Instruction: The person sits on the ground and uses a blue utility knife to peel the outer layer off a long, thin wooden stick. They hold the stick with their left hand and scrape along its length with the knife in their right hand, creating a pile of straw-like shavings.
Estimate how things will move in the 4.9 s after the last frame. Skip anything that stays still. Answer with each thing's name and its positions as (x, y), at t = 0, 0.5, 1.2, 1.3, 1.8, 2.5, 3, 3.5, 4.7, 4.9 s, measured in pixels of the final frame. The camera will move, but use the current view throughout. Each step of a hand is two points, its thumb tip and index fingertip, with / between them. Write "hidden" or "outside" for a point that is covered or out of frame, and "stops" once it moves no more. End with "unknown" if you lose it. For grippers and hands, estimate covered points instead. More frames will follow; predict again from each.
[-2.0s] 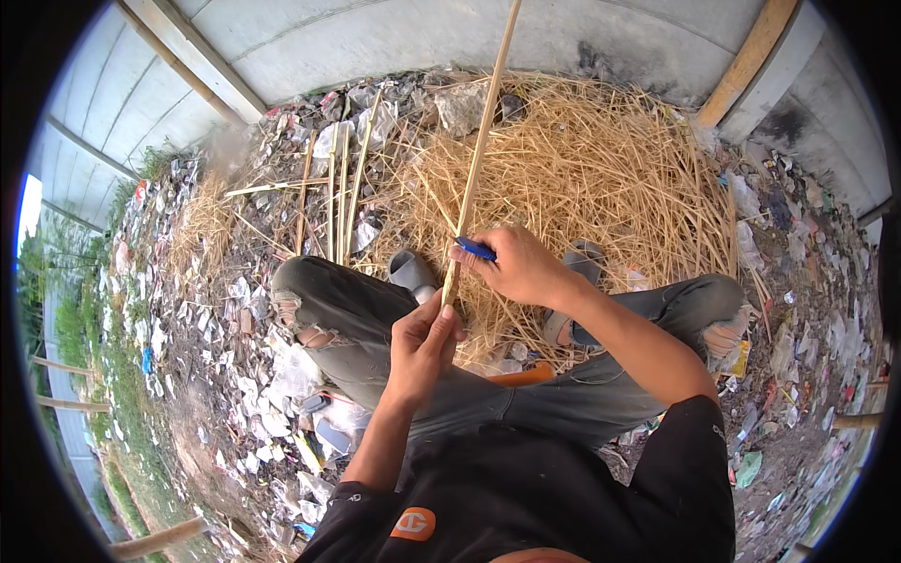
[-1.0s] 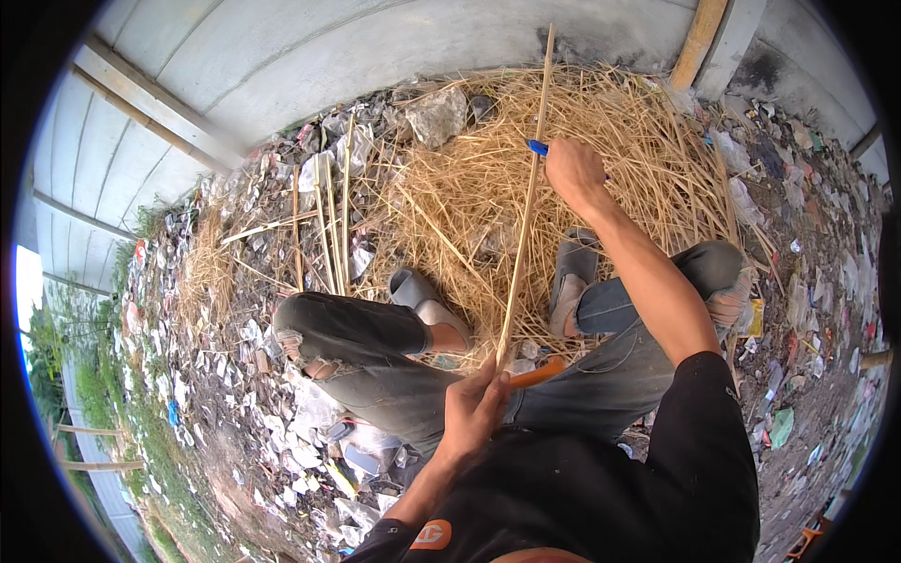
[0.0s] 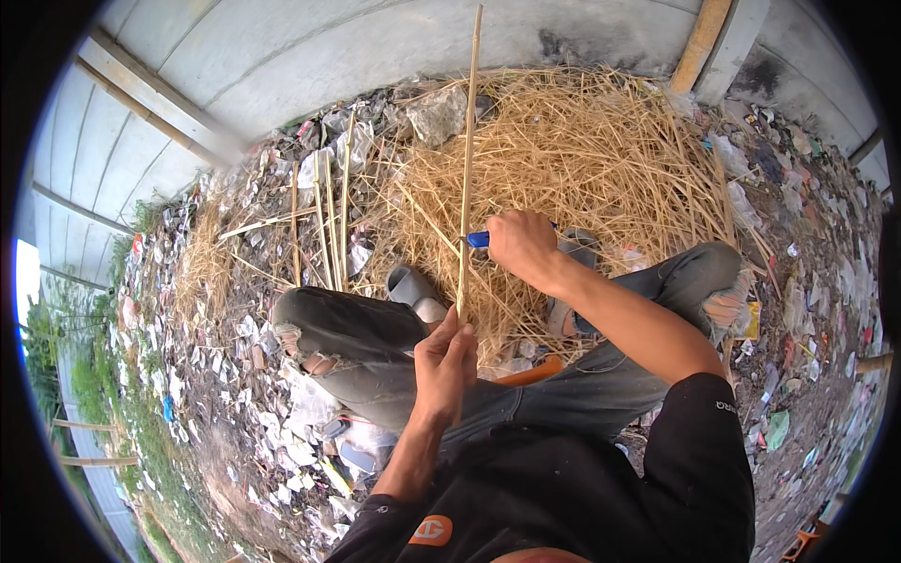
long thin wooden stick: (467, 169) (530, 223) (508, 213) (442, 165) (415, 96) (478, 240) (446, 250) (476, 238) (493, 271) (505, 273)
blue utility knife: (483, 239) (567, 134) (660, 128) (626, 96) (500, 193) (535, 240) (527, 213) (498, 217) (555, 156) (563, 156)
left hand: (468, 328)/(470, 308) (479, 400)/(483, 371) (410, 443)/(414, 421) (411, 408)/(412, 381) (506, 307)/(476, 266) (417, 277)/(423, 243) (446, 260)/(455, 262) (476, 255)/(484, 249) (487, 289)/(502, 286) (498, 300)/(514, 298)
right hand: (499, 232)/(505, 240) (579, 143)/(582, 154) (641, 100)/(646, 113) (601, 65)/(610, 82) (457, 210)/(454, 222) (554, 225)/(556, 223) (535, 219)/(544, 215) (517, 206)/(525, 218) (525, 162)/(536, 151) (532, 153)/(532, 146)

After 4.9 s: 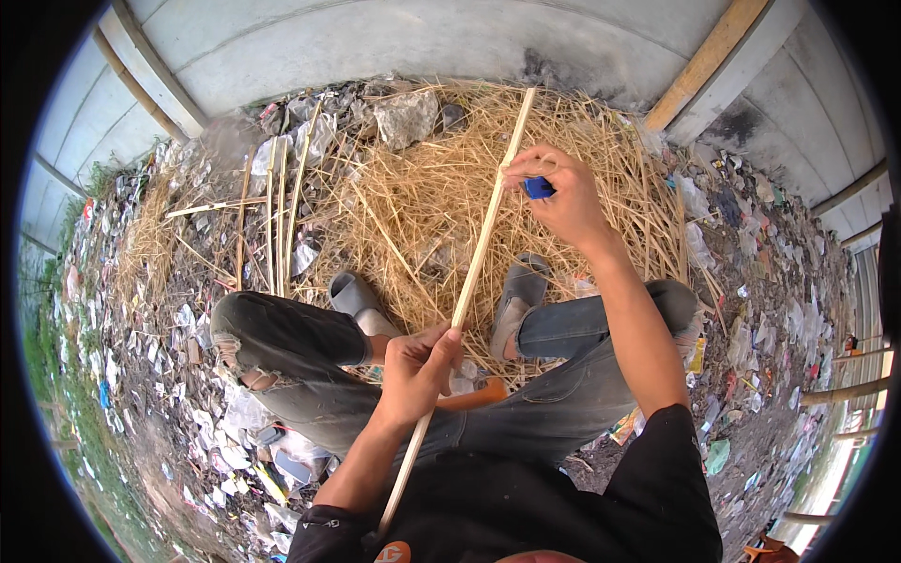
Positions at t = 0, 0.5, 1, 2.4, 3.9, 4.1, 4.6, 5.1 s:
long thin wooden stick: (463, 303) (447, 285) (439, 283) (444, 310) (477, 298) (465, 296) (453, 292) (442, 281)
blue utility knife: (539, 187) (550, 182) (464, 254) (513, 207) (606, 173) (597, 173) (595, 159) (481, 237)
left hand: (453, 331)/(468, 328) (432, 337)/(450, 322) (437, 316)/(432, 287) (430, 338)/(442, 313) (422, 368)/(450, 352) (421, 367)/(449, 347) (414, 358)/(441, 338) (424, 329)/(441, 302)
right hand: (507, 180)/(508, 172) (522, 198)/(549, 209) (482, 247)/(487, 257) (493, 217)/(498, 191) (579, 141)/(569, 154) (555, 149)/(549, 159) (551, 158)/(548, 163) (447, 252)/(454, 263)

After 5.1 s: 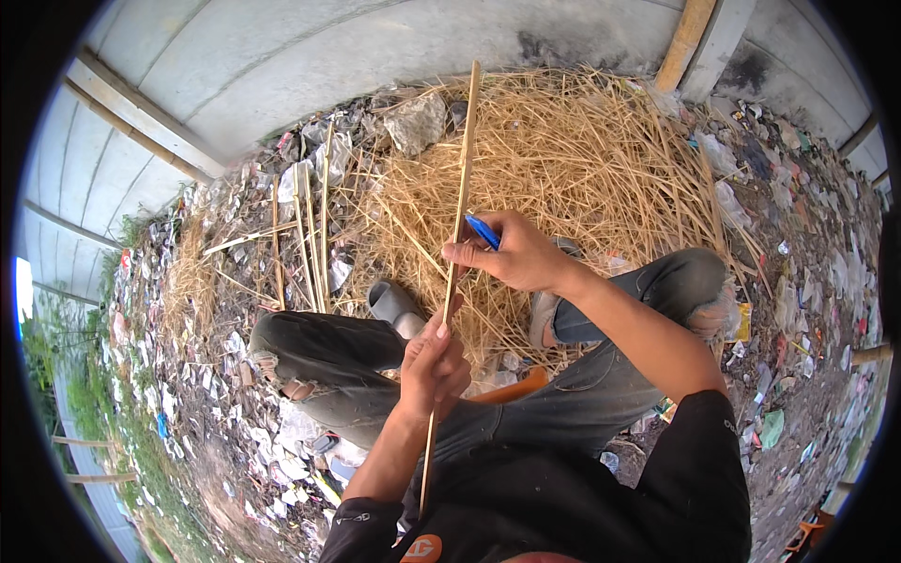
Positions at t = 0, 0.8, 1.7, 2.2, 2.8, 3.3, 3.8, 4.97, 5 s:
long thin wooden stick: (452, 279) (445, 276) (443, 281) (475, 304) (442, 303) (482, 325) (475, 315) (472, 300) (474, 301)
blue utility knife: (483, 231) (474, 272) (456, 289) (504, 206) (459, 282) (526, 188) (518, 181) (533, 153) (535, 151)
left hand: (440, 328)/(458, 299) (443, 323)/(448, 292) (446, 321)/(445, 291) (473, 351)/(473, 323) (451, 333)/(445, 309) (482, 373)/(481, 348) (457, 374)/(473, 349) (442, 397)/(450, 370) (444, 397)/(452, 371)
right hand: (451, 250)/(462, 260) (486, 282)/(500, 282) (474, 285)/(483, 288) (522, 217)/(528, 226) (476, 272)/(486, 284) (538, 191)/(543, 199) (507, 196)/(517, 201) (510, 168)/(514, 173) (512, 167)/(519, 174)

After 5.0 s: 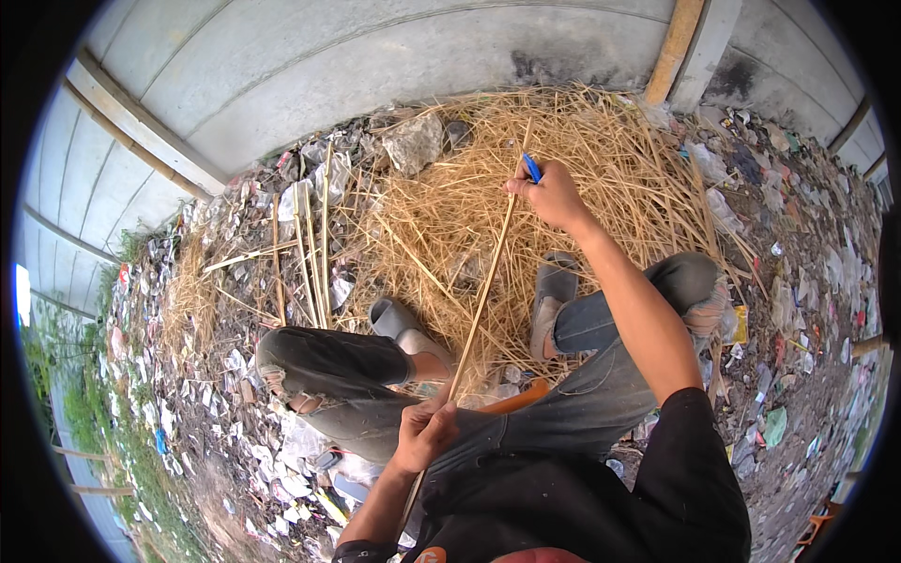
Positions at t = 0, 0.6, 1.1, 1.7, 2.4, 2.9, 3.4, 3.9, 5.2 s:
long thin wooden stick: (477, 312) (479, 320) (474, 313) (429, 318) (487, 337) (452, 255) (454, 240) (491, 245) (499, 226)
blue utility knife: (532, 167) (530, 172) (562, 179) (480, 258) (521, 211) (521, 95) (520, 110) (560, 126) (612, 94)
left hand: (450, 406)/(458, 381) (453, 410)/(462, 386) (451, 405)/(456, 379) (424, 362)/(431, 339) (481, 394)/(483, 369) (448, 312)/(460, 273) (449, 253)/(456, 230) (467, 288)/(482, 264) (456, 289)/(479, 270)
right hand: (510, 183)/(517, 190) (507, 176)/(512, 187) (544, 148)/(545, 157) (486, 270)/(502, 274) (530, 214)/(534, 224) (497, 100)/(508, 104) (510, 128)/(526, 120) (552, 135)/(539, 124) (580, 94)/(589, 95)

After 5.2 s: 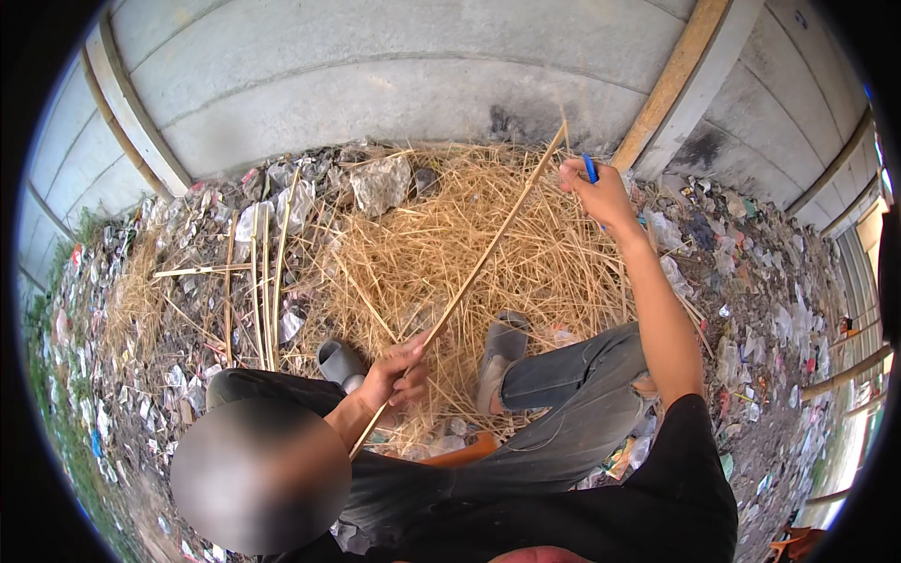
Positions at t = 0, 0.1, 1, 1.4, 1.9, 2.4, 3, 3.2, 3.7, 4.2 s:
long thin wooden stick: (465, 290) (460, 288) (512, 281) (482, 266) (496, 272) (509, 266) (478, 257) (459, 261) (445, 265) (438, 246)
blue utility knife: (591, 170) (574, 187) (616, 180) (545, 187) (582, 167) (602, 162) (539, 185) (497, 228) (483, 228) (447, 278)
left hand: (418, 348)/(440, 331) (422, 343)/(440, 321) (441, 369)/(460, 344) (429, 355)/(440, 327) (436, 366)/(445, 334) (436, 370)/(447, 339) (422, 358)/(432, 327) (413, 354)/(421, 322) (413, 342)/(421, 312) (412, 326)/(421, 296)
right hand: (561, 167)/(568, 168) (554, 187)/(574, 182) (612, 143)/(599, 150) (536, 192)/(540, 191) (575, 161)/(583, 188) (599, 152)/(607, 186) (532, 179)/(551, 215) (484, 223)/(511, 254) (466, 226)/(490, 259) (430, 277)/(454, 298)

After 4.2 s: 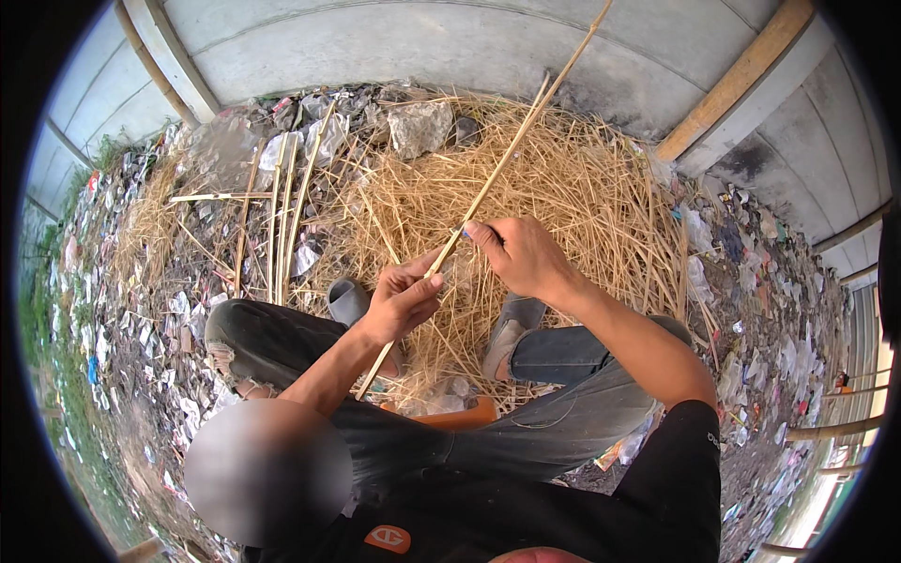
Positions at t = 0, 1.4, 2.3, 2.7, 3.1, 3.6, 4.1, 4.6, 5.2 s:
long thin wooden stick: (481, 196) (470, 229) (464, 213) (461, 211) (485, 194) (498, 197) (507, 198) (509, 208) (510, 212)
blue utility knife: (486, 232) (476, 285) (487, 315) (585, 161) (596, 253) (589, 99) (608, 127) (617, 137) (598, 143)
left hand: (440, 277)/(453, 246) (449, 284)/(456, 253) (437, 278)/(439, 249) (426, 262)/(442, 242) (435, 268)/(451, 246) (439, 289)/(449, 266) (448, 298)/(451, 267) (448, 300)/(453, 270) (447, 310)/(447, 276)
right hand: (468, 228)/(489, 254) (453, 260)/(487, 297) (447, 290)/(493, 313) (551, 162)/(568, 173) (594, 226)/(592, 240) (576, 83)/(582, 116) (595, 118)/(598, 141) (604, 120)/(602, 133) (585, 136)/(593, 169)

